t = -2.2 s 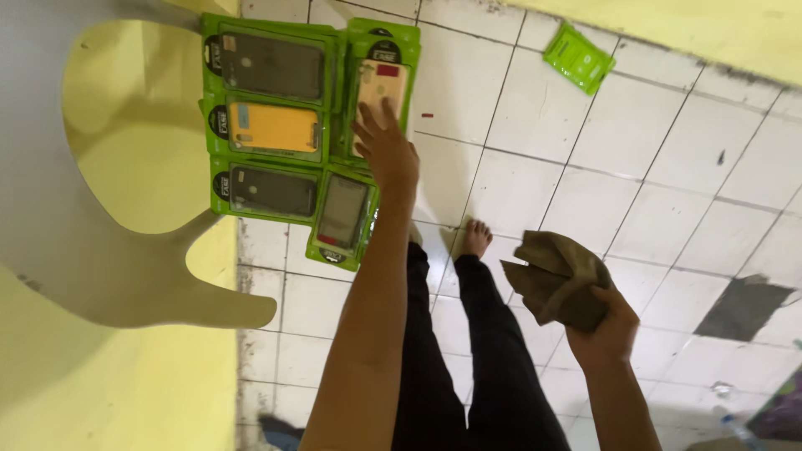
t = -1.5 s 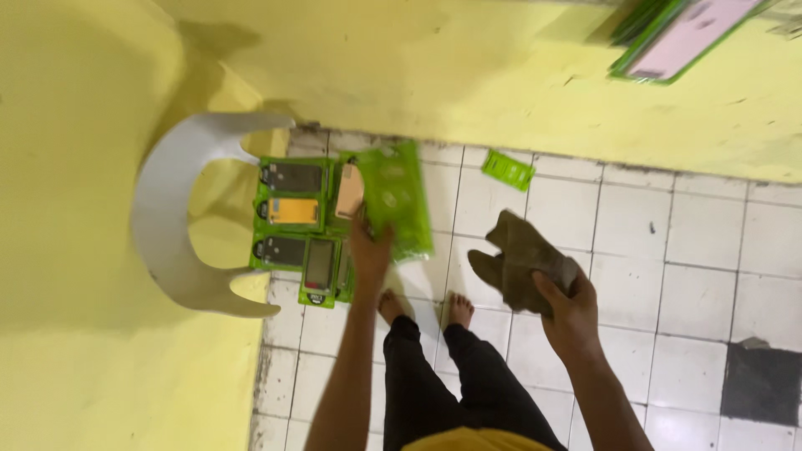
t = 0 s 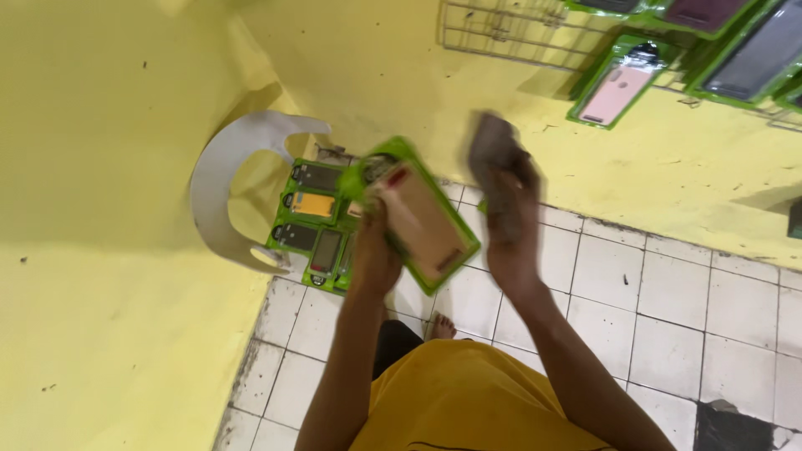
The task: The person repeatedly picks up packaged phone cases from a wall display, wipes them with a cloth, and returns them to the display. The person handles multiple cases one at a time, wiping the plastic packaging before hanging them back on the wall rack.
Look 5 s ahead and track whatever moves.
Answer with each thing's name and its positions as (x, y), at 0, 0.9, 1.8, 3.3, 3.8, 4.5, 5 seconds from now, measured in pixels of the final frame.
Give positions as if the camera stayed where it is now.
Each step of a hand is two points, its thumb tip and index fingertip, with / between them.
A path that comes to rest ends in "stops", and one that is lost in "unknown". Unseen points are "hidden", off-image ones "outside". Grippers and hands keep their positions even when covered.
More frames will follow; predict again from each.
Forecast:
pink phone case in green packaging: (415, 217) (307, 129) (528, 11) outside (628, 127) stops
dark olive-brown cloth: (497, 169) (377, 179) (339, 180) (339, 180) (339, 180) (335, 169) (340, 142)
left hand: (375, 203)/(388, 185) (298, 183)/(312, 182) (459, 126)/(466, 138) (568, 55)/(553, 51) (488, 165)/(481, 155) (357, 207)/(342, 192) (366, 201)/(365, 191)
right hand: (482, 207)/(483, 175) (391, 204)/(391, 197) (491, 192)/(490, 190) (586, 83)/(592, 83) (544, 172)/(543, 167) (378, 194)/(378, 192) (377, 170)/(368, 176)

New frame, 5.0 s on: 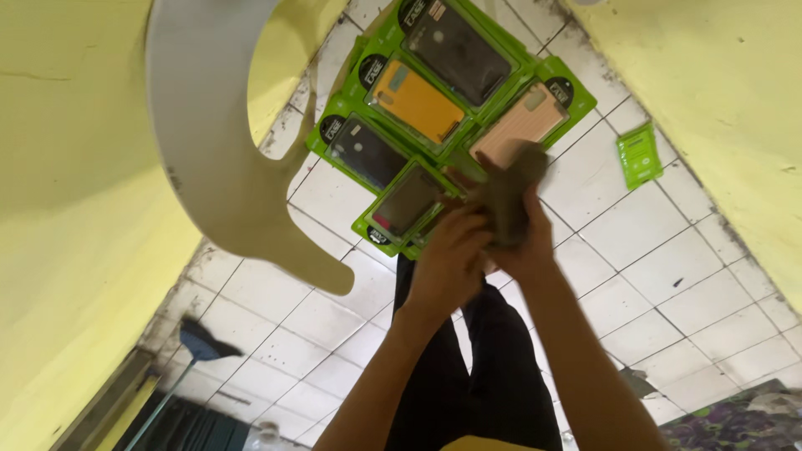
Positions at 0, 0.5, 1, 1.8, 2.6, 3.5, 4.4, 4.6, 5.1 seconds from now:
dark gray phone case in green packaging: (457, 51) (433, 72) (441, 68) outside outside outside outside outside (205, 399)
dark olive-brown cloth: (508, 195) (592, 234) (593, 256) outside outside hidden outside outside (414, 198)
left hand: (470, 248)/(478, 234) (461, 75)/(410, 123) (465, 88)/(411, 120) (555, 437)/(569, 367) outside outside outside outside (215, 359)/(187, 318)
right hand: (519, 188)/(486, 168) (584, 227)/(571, 214) (579, 247)/(563, 236) outside outside unknown

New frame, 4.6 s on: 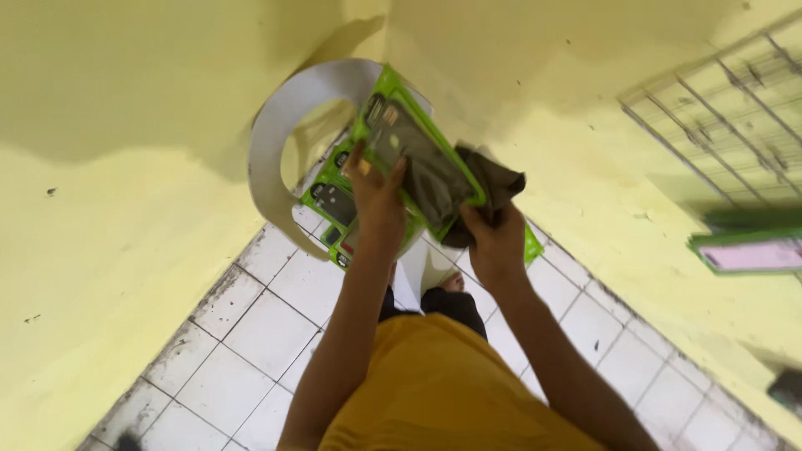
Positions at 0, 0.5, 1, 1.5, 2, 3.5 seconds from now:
dark gray phone case in green packaging: (416, 155) (329, 191) (377, 219) (543, 244) (722, 234) outside
dark olive-brown cloth: (489, 183) (411, 187) (387, 198) stops
left hand: (404, 163)/(368, 139) (322, 192)/(308, 188) (370, 214)/(358, 208) (553, 229)/(544, 209) (705, 239)/(706, 218) (495, 244)/(490, 237)
right hand: (466, 206)/(472, 188) (403, 197)/(412, 191) (418, 208)/(424, 202) (580, 275)/(564, 266) (704, 274)/(705, 263) (584, 268)/(578, 261)

